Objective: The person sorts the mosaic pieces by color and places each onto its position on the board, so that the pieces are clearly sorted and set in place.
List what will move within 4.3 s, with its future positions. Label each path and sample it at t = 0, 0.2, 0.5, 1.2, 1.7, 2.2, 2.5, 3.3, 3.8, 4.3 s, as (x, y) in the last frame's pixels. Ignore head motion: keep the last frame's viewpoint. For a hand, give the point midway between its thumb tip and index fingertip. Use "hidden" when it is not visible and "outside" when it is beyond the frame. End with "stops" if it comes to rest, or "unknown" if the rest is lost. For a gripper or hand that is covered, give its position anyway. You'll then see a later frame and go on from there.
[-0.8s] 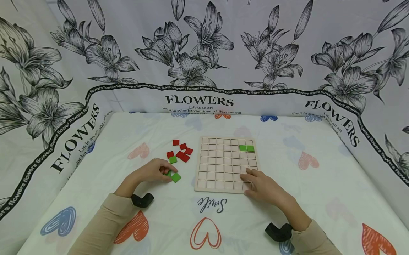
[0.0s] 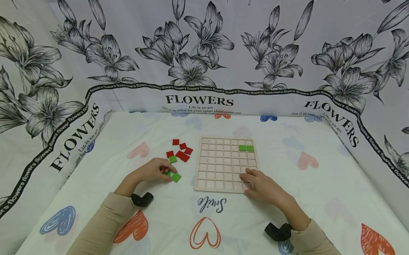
green square tile: (176, 177) (176, 177) (177, 177) (180, 173) (184, 170) (188, 166) (190, 164) (196, 159) (201, 157) (205, 155)
left hand: (168, 179) (168, 179) (170, 179) (173, 175) (177, 171) (180, 168) (183, 166) (190, 160) (193, 159) (198, 157)

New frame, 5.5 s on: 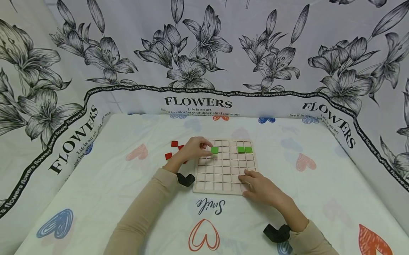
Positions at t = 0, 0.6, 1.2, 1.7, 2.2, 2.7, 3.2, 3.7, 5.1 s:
green square tile: (215, 150) (221, 148) (225, 147) (228, 147) (232, 147) stops
left hand: (208, 152) (215, 149) (219, 148) (223, 148) (227, 148) stops

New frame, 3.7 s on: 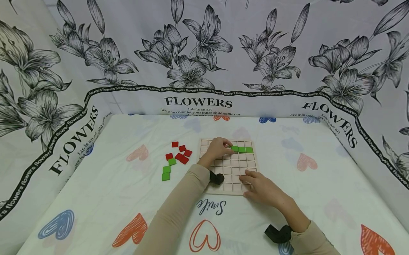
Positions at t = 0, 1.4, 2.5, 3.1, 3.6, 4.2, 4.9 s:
left hand: (229, 149) (229, 150) (227, 146) (223, 144) (221, 147) (218, 152) (212, 160)

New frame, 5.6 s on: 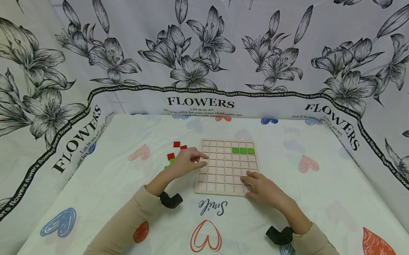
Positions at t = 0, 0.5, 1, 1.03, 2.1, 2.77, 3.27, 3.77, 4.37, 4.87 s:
left hand: (203, 162) (193, 167) (186, 171) (185, 171) (166, 172) (159, 176) stops

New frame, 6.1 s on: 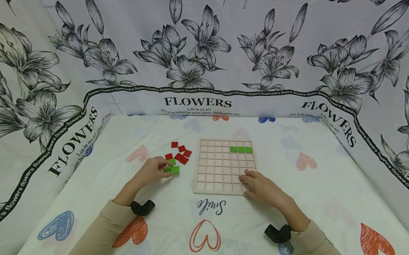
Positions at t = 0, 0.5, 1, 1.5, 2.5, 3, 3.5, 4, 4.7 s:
green square tile: (176, 169) (183, 168) (189, 165) (194, 164) (204, 160) (206, 158) (210, 154) (213, 151) (218, 149)
left hand: (168, 172) (175, 170) (182, 168) (188, 167) (197, 162) (200, 160) (204, 156) (207, 153) (212, 151)

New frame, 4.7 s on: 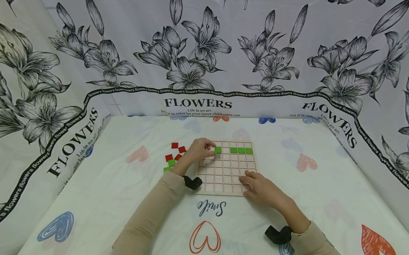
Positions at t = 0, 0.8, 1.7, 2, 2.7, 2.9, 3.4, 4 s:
green square tile: (218, 150) (222, 148) (225, 149) stops
left hand: (212, 151) (216, 149) (219, 150) stops

